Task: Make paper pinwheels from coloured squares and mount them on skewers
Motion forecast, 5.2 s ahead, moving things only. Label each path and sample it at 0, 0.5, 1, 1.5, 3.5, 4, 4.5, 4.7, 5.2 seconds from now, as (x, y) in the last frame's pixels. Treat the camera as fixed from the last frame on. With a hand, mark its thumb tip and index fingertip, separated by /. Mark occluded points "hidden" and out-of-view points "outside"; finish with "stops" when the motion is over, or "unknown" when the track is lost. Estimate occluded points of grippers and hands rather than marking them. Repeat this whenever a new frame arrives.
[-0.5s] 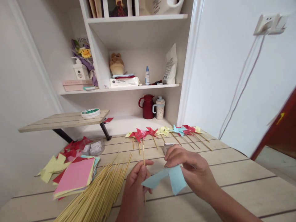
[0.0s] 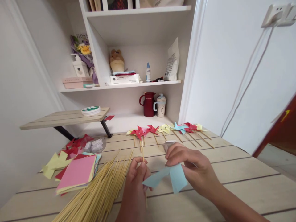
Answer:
light blue paper pinwheel: (170, 173) (168, 174) (168, 172) (171, 173) (171, 174) (171, 174) (170, 174) (169, 181) (170, 176)
wooden skewer: (144, 171) (149, 171) (155, 174) (157, 172) hidden (159, 173) (155, 170) (154, 169) (158, 172)
left hand: (146, 160)/(147, 166) (152, 164)/(154, 168) (159, 173)/(160, 171) (159, 176)/(161, 172) unknown
right hand: (170, 164)/(169, 167) (169, 164)/(167, 169) (170, 163)/(167, 167) (172, 163)/(169, 167) (172, 165)/(170, 170) (172, 165)/(170, 169) (171, 165)/(170, 169) (170, 169)/(167, 173) (174, 166)/(170, 169)

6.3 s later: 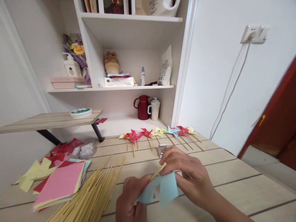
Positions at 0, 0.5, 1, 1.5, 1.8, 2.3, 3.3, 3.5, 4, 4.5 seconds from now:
light blue paper pinwheel: (162, 182) (162, 183) (162, 183) (160, 181) (161, 181) (161, 183) (162, 183) (169, 201) (162, 192) (165, 189)
wooden skewer: (150, 181) (150, 180) (149, 180) (150, 176) (150, 178) (150, 179) (148, 178) (146, 175) (146, 176) (153, 180)
left hand: (151, 190)/(153, 180) (151, 189)/(152, 180) (150, 185)/(151, 178) (153, 177)/(156, 192) (154, 179)/(159, 187) (151, 187)/(151, 180) (148, 181)/(150, 177) (146, 173)/(153, 174) (148, 176)/(150, 174) (153, 182)/(157, 179)
right hand: (166, 171)/(161, 176) (165, 171)/(161, 176) (165, 170)/(161, 177) (164, 169)/(160, 175) (164, 170)/(161, 175) (163, 171)/(160, 176) (163, 172)/(160, 177) (163, 190)/(162, 198) (165, 179)/(159, 182) (168, 174)/(162, 179)

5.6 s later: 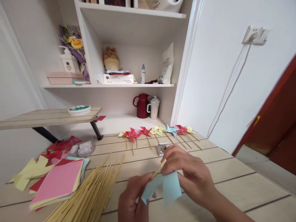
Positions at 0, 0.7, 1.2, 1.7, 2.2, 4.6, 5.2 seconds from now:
light blue paper pinwheel: (164, 183) (160, 182) (160, 183) (162, 176) (160, 180) (164, 179) (158, 192)
wooden skewer: (152, 178) (152, 176) (154, 177) (148, 173) (149, 174) hidden (143, 170)
left hand: (153, 185)/(155, 178) (154, 184)/(153, 171) (156, 185)/(157, 172) (144, 180)/(148, 171) (148, 180)/(149, 173) unknown
right hand: (167, 171)/(164, 175) (165, 169)/(162, 173) (165, 169)/(161, 175) (165, 165)/(162, 170) (165, 167)/(160, 171) (168, 167)/(165, 173) (159, 175)/(156, 182)

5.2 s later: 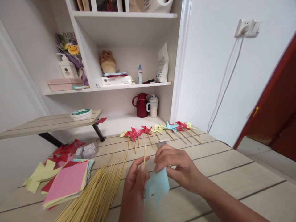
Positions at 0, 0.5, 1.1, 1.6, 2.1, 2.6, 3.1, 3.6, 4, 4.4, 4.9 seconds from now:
light blue paper pinwheel: (158, 184) (158, 180) (158, 180) (158, 181) (159, 182) (160, 185) (161, 186) (162, 188) (164, 190) (163, 193) (156, 193)
wooden skewer: (144, 166) (149, 169) (149, 170) (150, 170) (151, 171) (152, 173) (151, 174) (152, 175) (155, 177) (155, 179) (147, 170)
left hand: (146, 165)/(150, 160) (149, 169)/(153, 164) (151, 170)/(155, 166) (152, 176)/(153, 167) (152, 177)/(153, 168) (152, 180)/(155, 170) (152, 178)/(158, 173) (152, 181)/(159, 174) (151, 189)/(159, 171) (153, 185)/(159, 172) (148, 168)/(156, 170)
right hand: (159, 169)/(156, 175) (160, 165)/(155, 169) (160, 167)/(155, 171) (161, 167)/(155, 171) (162, 168)/(156, 172) (163, 170)/(157, 174) (162, 170)/(157, 175) (162, 169)/(158, 176) (165, 171)/(159, 178) (166, 175)/(158, 177) (164, 175)/(155, 177)

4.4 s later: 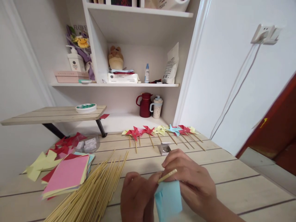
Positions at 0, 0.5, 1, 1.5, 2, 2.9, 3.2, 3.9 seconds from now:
light blue paper pinwheel: (168, 197) (160, 197) (161, 192) (162, 190) (162, 193) stops
wooden skewer: (159, 181) (150, 171) (153, 173) (156, 174) stops
left hand: (157, 188)/(163, 175) (152, 169)/(159, 173) (154, 175)/(158, 170) (154, 181)/(157, 173) (156, 179)/(159, 175) (155, 182)/(159, 175) (154, 183)/(160, 177) (153, 179)/(159, 177)

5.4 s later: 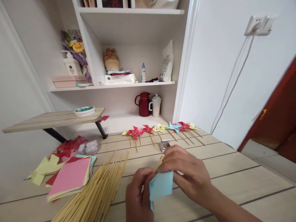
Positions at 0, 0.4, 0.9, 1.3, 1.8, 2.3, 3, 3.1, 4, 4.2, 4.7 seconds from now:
light blue paper pinwheel: (160, 185) (161, 186) (162, 187) (170, 190) (153, 165) (153, 158) (152, 164) (151, 164) (153, 165) (154, 167) (160, 167)
wooden skewer: (154, 171) (154, 172) (154, 173) (159, 181) (140, 160) (128, 170) (132, 174) (131, 174) (131, 177) (133, 179) (127, 158)
left hand: (153, 173)/(158, 179) (153, 175)/(156, 176) (152, 181)/(156, 176) (151, 185)/(157, 177) (141, 163)/(140, 160) (143, 158)/(136, 157) (151, 165)/(149, 166) (151, 164)/(149, 167) (149, 165)/(148, 166) (151, 168)/(150, 168) (128, 155)/(132, 152)
right hand: (168, 170)/(159, 173) (166, 169)/(160, 173) (167, 168)/(160, 174) (166, 169)/(161, 177) (156, 163)/(159, 165) (153, 159)/(157, 160) (153, 167)/(158, 167) (152, 166)/(156, 166) (151, 166)/(154, 163) (156, 163)/(155, 165) (167, 156)/(160, 160)

